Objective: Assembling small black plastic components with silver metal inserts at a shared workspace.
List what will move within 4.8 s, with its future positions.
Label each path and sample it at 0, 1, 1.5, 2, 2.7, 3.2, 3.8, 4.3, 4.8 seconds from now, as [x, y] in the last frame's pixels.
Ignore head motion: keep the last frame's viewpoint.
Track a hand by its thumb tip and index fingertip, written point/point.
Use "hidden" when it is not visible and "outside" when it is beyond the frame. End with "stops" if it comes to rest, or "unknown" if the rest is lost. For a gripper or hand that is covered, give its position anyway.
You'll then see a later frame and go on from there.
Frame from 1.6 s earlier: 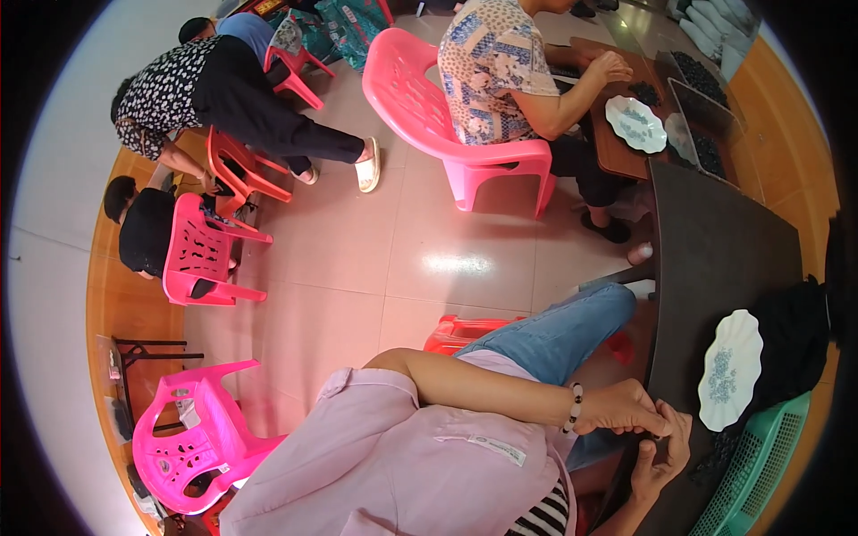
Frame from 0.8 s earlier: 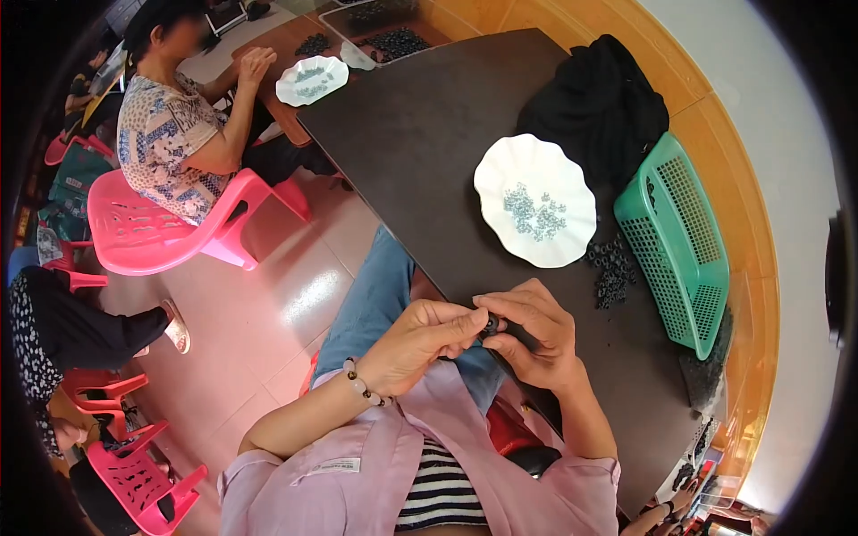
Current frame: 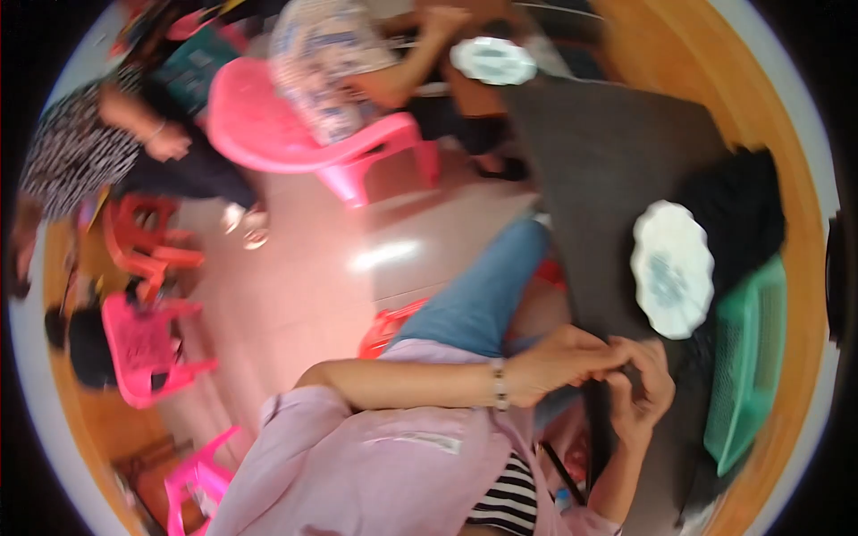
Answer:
round black plastic housing: hidden hidden hidden hidden [638, 370] [613, 369] [598, 350] [594, 340] hidden
left hand: [624, 346]/[609, 375] [597, 309]/[601, 329] [596, 313]/[599, 332] [597, 316]/[599, 337] [622, 350]/[622, 368] [610, 362]/[614, 372] [597, 341]/[600, 354] [590, 332]/[595, 343] [644, 246]/[646, 240]
right hand: [605, 370]/[619, 343] [743, 473]/[747, 474] [692, 365]/[700, 352] [679, 341]/[687, 330] [634, 380]/[646, 364] [611, 386]/[634, 366] [674, 291]/[675, 280] [666, 261]/[668, 256] [682, 261]/[687, 259]

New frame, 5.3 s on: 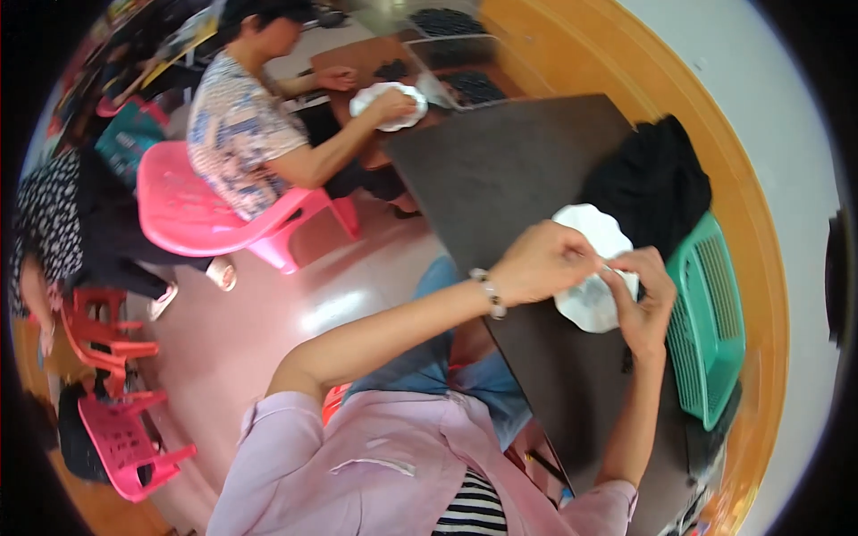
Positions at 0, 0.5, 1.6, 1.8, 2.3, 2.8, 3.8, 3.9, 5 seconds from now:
round black plastic housing: hidden hidden hidden hidden [574, 253] [578, 252] [543, 316] [541, 317] [539, 388]
tiny silver metal insert: [603, 265] [608, 264] [599, 261] [600, 262] [606, 261] [620, 267] [548, 317] [546, 318] [540, 389]
left hand: [598, 264]/[592, 270] [601, 265]/[593, 262] [591, 267]/[594, 259] [591, 265]/[591, 257] [583, 261]/[578, 253] [590, 262]/[582, 255] [529, 293]/[535, 324] [528, 295]/[534, 325] [527, 381]/[532, 396]
right hand: [608, 274]/[614, 265] [608, 273]/[612, 264] [603, 265]/[597, 267] [603, 267]/[601, 262] [615, 265]/[613, 260] [626, 271]/[625, 270] [559, 329]/[564, 317] [558, 330]/[562, 318] [543, 397]/[549, 378]

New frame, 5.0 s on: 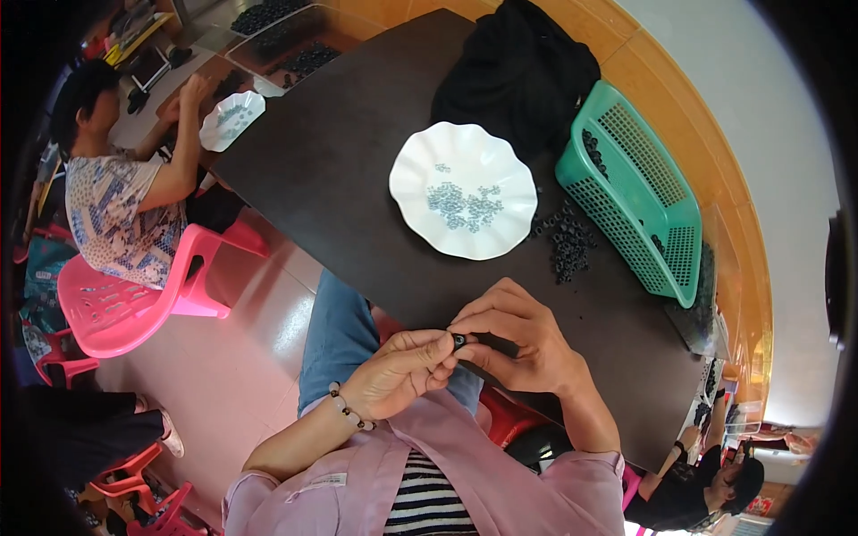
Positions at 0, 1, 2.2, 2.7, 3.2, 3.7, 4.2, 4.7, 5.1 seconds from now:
round black plastic housing: [459, 340] [444, 318] [442, 318] [442, 318] [442, 318] [445, 325] [460, 328] stops
tiny silver metal insert: [460, 340] [445, 317] [442, 317] [442, 317] [443, 317] [447, 325] [461, 328] stops
small black plastic cap: hidden hidden hidden hidden [574, 273] [559, 296] [510, 321] [485, 329] [486, 311]
left hand: [442, 337]/[458, 350] [430, 311]/[453, 319] [427, 309]/[450, 319] unknown
right hand: [468, 348]/[460, 326] [600, 277]/[601, 269] [597, 267]/[597, 258] [575, 284]/[579, 275] [579, 279]/[581, 272] [564, 299]/[559, 287] [512, 325]/[507, 315] [486, 333]/[487, 321] [487, 321]/[490, 304]

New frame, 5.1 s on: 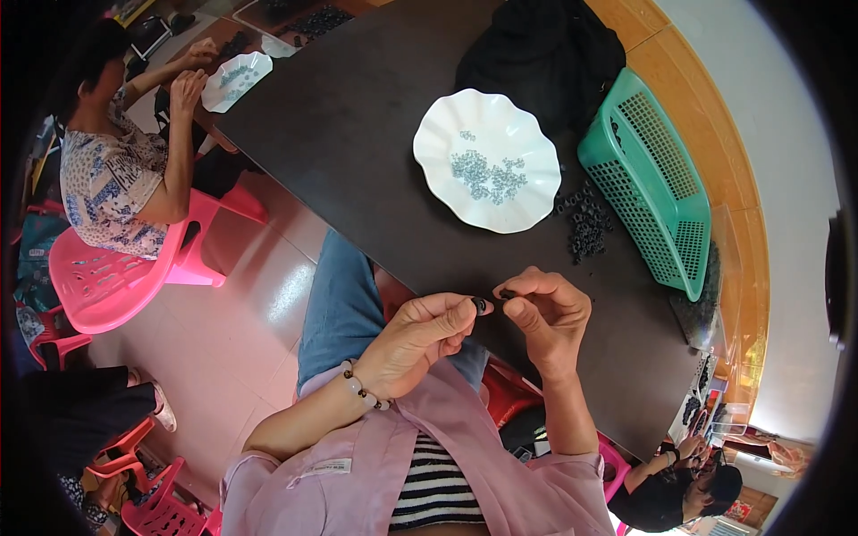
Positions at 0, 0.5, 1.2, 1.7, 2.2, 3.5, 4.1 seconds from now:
round black plastic housing: [479, 306] [477, 303] [472, 308] [471, 308] [470, 311] [474, 329] [468, 312]
small black plastic cap: [507, 293] [513, 290] [485, 310] [483, 309] [482, 312] [479, 328] [472, 312]
left hand: [465, 302]/[486, 311] [464, 299]/[485, 305] [454, 308]/[475, 308] [457, 309]/[473, 309] [458, 314]/[472, 311] [469, 335]/[473, 326] [458, 308]/[462, 325]
right hand: [507, 304]/[511, 286] [516, 292]/[522, 275] [485, 320]/[494, 302] [483, 319]/[494, 300] [483, 321]/[493, 307] [474, 349]/[462, 302] [472, 336]/[457, 295]

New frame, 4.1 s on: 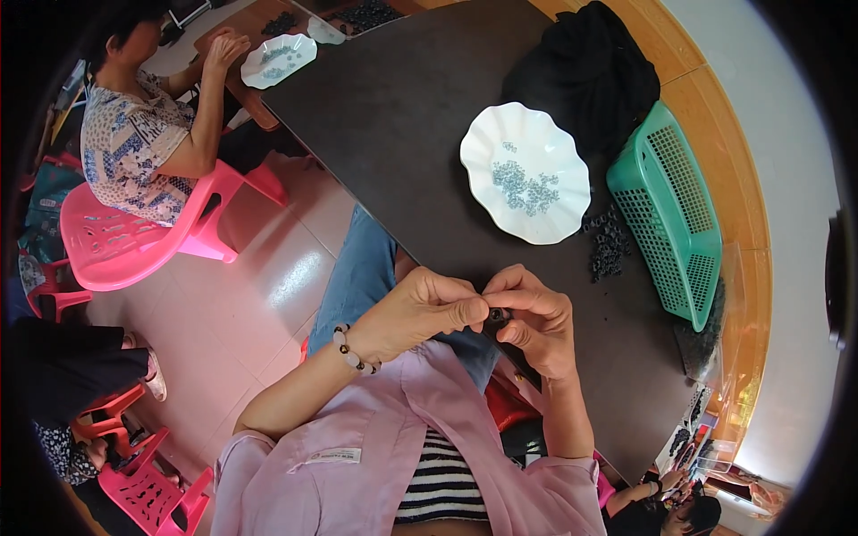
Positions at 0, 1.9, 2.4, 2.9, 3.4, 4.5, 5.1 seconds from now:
round black plastic housing: [496, 316] [484, 298] [485, 303] [489, 304] [488, 324] stops
left hand: [489, 311]/[487, 328] [468, 286]/[487, 309] [471, 287]/[478, 320] [479, 297]/[482, 320] [479, 318]/[484, 331] [475, 316]/[464, 340] [475, 317]/[468, 331]
right hand: [498, 340]/[488, 298] [490, 327]/[506, 315] [485, 324]/[502, 311] [486, 323]/[502, 307] [484, 349]/[481, 305] [482, 337]/[495, 329] [489, 340]/[482, 292]

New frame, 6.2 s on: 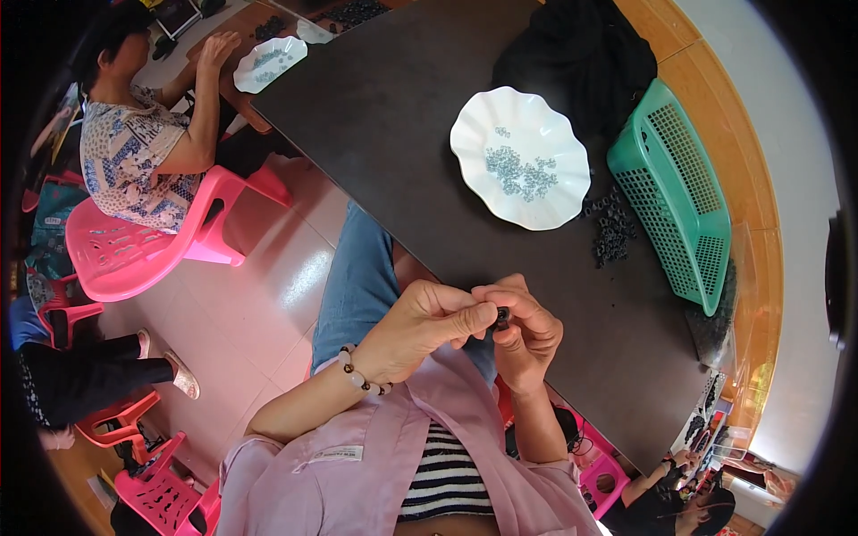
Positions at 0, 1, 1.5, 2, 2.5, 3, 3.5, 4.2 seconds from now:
round black plastic housing: [501, 319] [473, 306] [504, 301] [520, 302] [512, 287] [533, 297] stops
small black plastic cap: [504, 319] hidden hidden hidden hidden [537, 304] stops
left hand: [489, 305]/[490, 333] [458, 296]/[464, 322] [484, 280]/[498, 303] [504, 284]/[514, 303] [491, 266]/[510, 279] [519, 287]/[522, 307] stops
right hand: [500, 338]/[487, 297] [475, 318]/[463, 289] [512, 318]/[504, 284] [528, 320]/[518, 287] [522, 309]/[520, 274] [531, 311]/[547, 305] [532, 316]/[545, 308] [524, 311]/[538, 308]

